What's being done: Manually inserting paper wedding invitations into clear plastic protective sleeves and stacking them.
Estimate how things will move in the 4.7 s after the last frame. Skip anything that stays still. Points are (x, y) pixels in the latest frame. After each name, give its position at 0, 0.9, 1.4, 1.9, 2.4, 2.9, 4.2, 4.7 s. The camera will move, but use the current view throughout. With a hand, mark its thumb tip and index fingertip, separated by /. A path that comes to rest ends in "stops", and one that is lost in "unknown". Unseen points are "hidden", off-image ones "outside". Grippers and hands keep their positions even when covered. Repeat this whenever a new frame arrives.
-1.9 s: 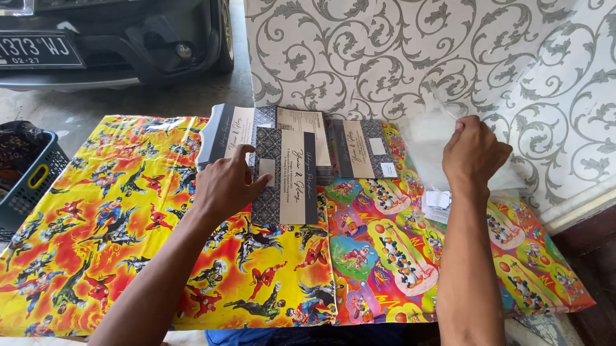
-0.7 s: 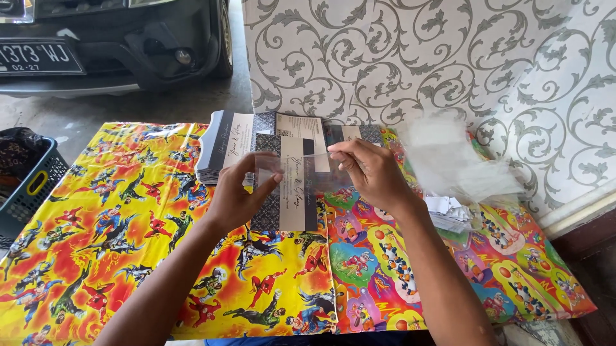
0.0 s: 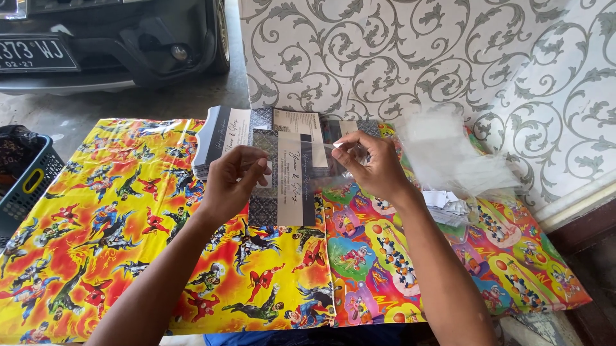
clear plastic sleeve: (302, 166) (303, 168) (300, 164) (294, 163) (294, 161) (295, 152) (273, 182) (277, 185)
left hand: (264, 161)/(270, 155) (257, 160)/(267, 156) (251, 156)/(259, 152) (239, 148)/(245, 144) (237, 147)/(243, 143) (248, 152)/(241, 141) (321, 132)/(301, 101) (287, 128)/(281, 111)
right hand: (336, 153)/(337, 148) (338, 152)/(340, 144) (337, 154)/(336, 140) (339, 159)/(332, 142) (344, 157)/(336, 142) (346, 139)/(347, 133) (323, 161)/(322, 144) (319, 167)/(316, 146)

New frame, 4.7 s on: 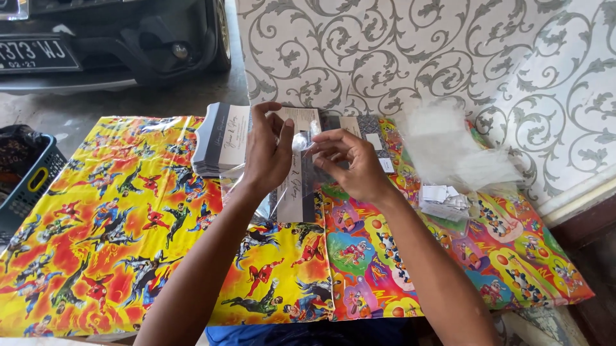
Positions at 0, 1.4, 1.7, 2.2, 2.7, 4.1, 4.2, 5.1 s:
clear plastic sleeve: (274, 181) (283, 185) (288, 185) (290, 184) (283, 184) (272, 175) (267, 175) (275, 182)
left hand: (283, 124)/(277, 107) (308, 140)/(297, 125) (305, 144)/(298, 124) (297, 141)/(314, 143) (292, 140)/(308, 130) (297, 157)/(310, 125) (293, 156)/(307, 124) (278, 148)/(288, 112)
right hand: (316, 162)/(312, 141) (323, 147)/(320, 144) (327, 147)/(321, 143) (329, 143)/(324, 138) (312, 164)/(317, 141) (303, 175)/(317, 140) (306, 170)/(317, 144) (317, 152)/(316, 142)

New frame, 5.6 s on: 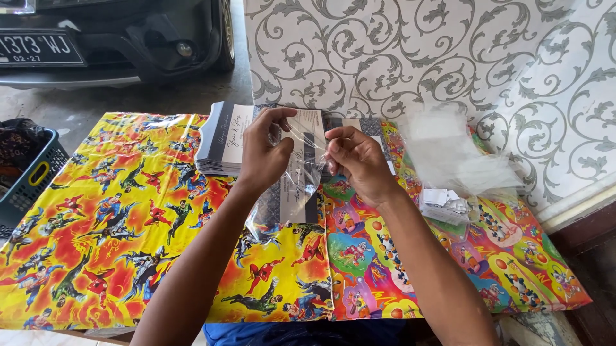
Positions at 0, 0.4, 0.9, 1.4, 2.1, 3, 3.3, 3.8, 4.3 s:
clear plastic sleeve: (284, 183) (270, 171) (263, 166) (278, 181) (270, 168) (256, 157) (247, 152) stops
navy and cream wedding invitation: (285, 181) (285, 181) (285, 181) (285, 181) (285, 181) (327, 131) (364, 109) (363, 107) (351, 123)
left hand: (281, 147)/(296, 115) (281, 147)/(291, 111) (281, 147)/(291, 111) (284, 150)/(294, 112) (275, 143)/(283, 102) (280, 145)/(285, 104) (281, 149)/(289, 109) (284, 154)/(291, 113) (283, 153)/(286, 112)
right hand: (331, 145)/(327, 137) (320, 152)/(317, 142) (317, 156)/(315, 148) (331, 144)/(323, 141) (326, 144)/(320, 142) (342, 136)/(347, 133) (389, 108)/(389, 106) (404, 107)/(402, 99) (385, 113)/(382, 104)

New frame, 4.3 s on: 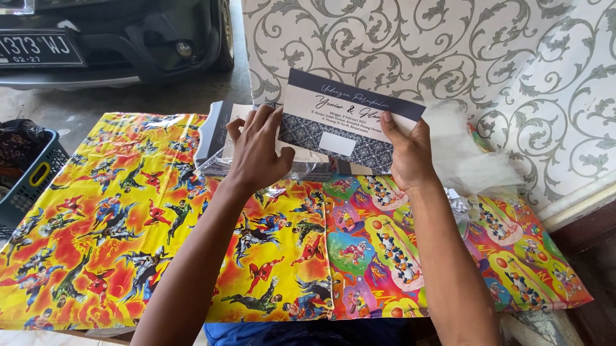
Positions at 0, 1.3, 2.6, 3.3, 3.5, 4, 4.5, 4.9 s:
clear plastic sleeve: (245, 152) (242, 153) (254, 153) (250, 151) (249, 152) (272, 166) (272, 163) (278, 163)
navy and cream wedding invitation: (348, 121) (338, 150) (345, 149) (343, 147) (344, 147) (330, 159) stops
left hand: (282, 152)/(284, 111) (283, 153)/(290, 109) (304, 198)/(307, 114) (321, 201)/(311, 112) (317, 201)/(305, 112) (336, 206)/(328, 127) (322, 204)/(321, 120) (325, 203)/(326, 122)
right hand: (384, 111)/(381, 102) (367, 129)/(361, 119) (373, 127)/(370, 121) (372, 128)/(369, 122) (372, 126)/(369, 121) (353, 137)/(350, 130) (355, 138)/(352, 131) (351, 137)/(349, 124)

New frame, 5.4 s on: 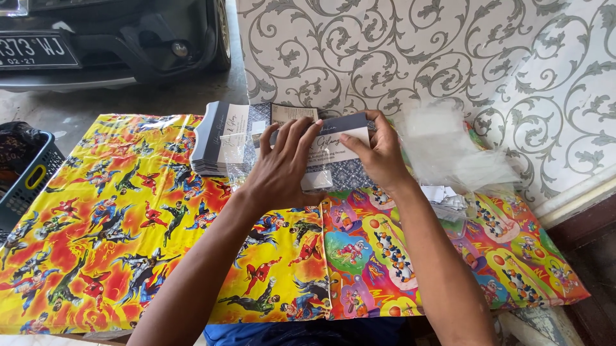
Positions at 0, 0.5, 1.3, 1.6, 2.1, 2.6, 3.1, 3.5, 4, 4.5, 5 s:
clear plastic sleeve: (274, 161) (271, 161) (277, 159) (279, 160) (283, 158) (283, 159) (284, 163) (286, 160) (288, 153) (303, 190) (303, 182)
navy and cream wedding invitation: (312, 156) (300, 153) (306, 149) (301, 153) (293, 155) (289, 158) (287, 161) (286, 159) (288, 153) (303, 192) (303, 184)
left hand: (326, 199)/(320, 120) (323, 193)/(310, 114) (316, 195)/(307, 115) (323, 195)/(310, 117) (322, 196)/(313, 117) (328, 198)/(315, 119) (326, 197)/(317, 120) (326, 190)/(311, 114) (329, 185)/(306, 110) (313, 141)/(294, 116) (290, 119)/(289, 126)
right hand: (343, 137)/(351, 118) (349, 134)/(353, 122) (354, 129)/(356, 117) (349, 131)/(352, 119) (346, 136)/(347, 124) (342, 139)/(339, 129) (335, 145)/(331, 129) (340, 138)/(339, 127) (344, 134)/(344, 126) (342, 139)/(344, 130) (356, 125)/(353, 118)

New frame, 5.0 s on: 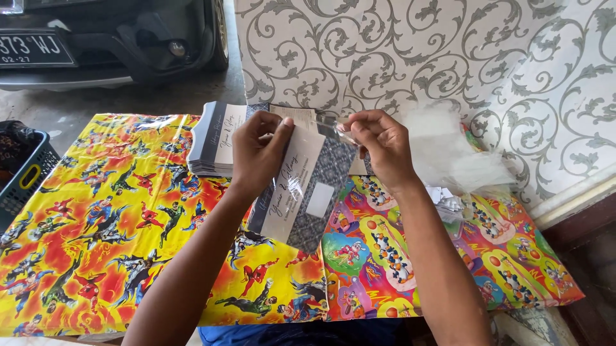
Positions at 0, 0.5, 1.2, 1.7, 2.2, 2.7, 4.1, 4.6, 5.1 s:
clear plastic sleeve: (300, 183) (300, 161) (317, 164) (319, 161) (310, 166) (308, 162) (302, 164) stops
navy and cream wedding invitation: (300, 185) (300, 164) (317, 166) (319, 164) (310, 170) (308, 166) (302, 166) stops
small white paper label: (433, 193) (433, 193) (433, 193) (433, 193) (433, 193) (433, 193) (428, 195) (429, 191) (443, 148)
left hand: (287, 120)/(286, 127) (256, 114)/(265, 121) (279, 123)/(289, 132) (279, 123)/(288, 130) (262, 117)/(276, 128) (265, 112)/(277, 113) (260, 110)/(262, 107) (258, 109)/(257, 110) (260, 107)/(248, 117)
right hand: (353, 127)/(351, 120) (346, 132)/(345, 121) (352, 125)/(346, 123) (357, 118)/(351, 122) (354, 119)/(347, 122) (350, 121)/(342, 122) (430, 204)/(439, 196) (437, 198)/(441, 195) (431, 153)/(431, 148)

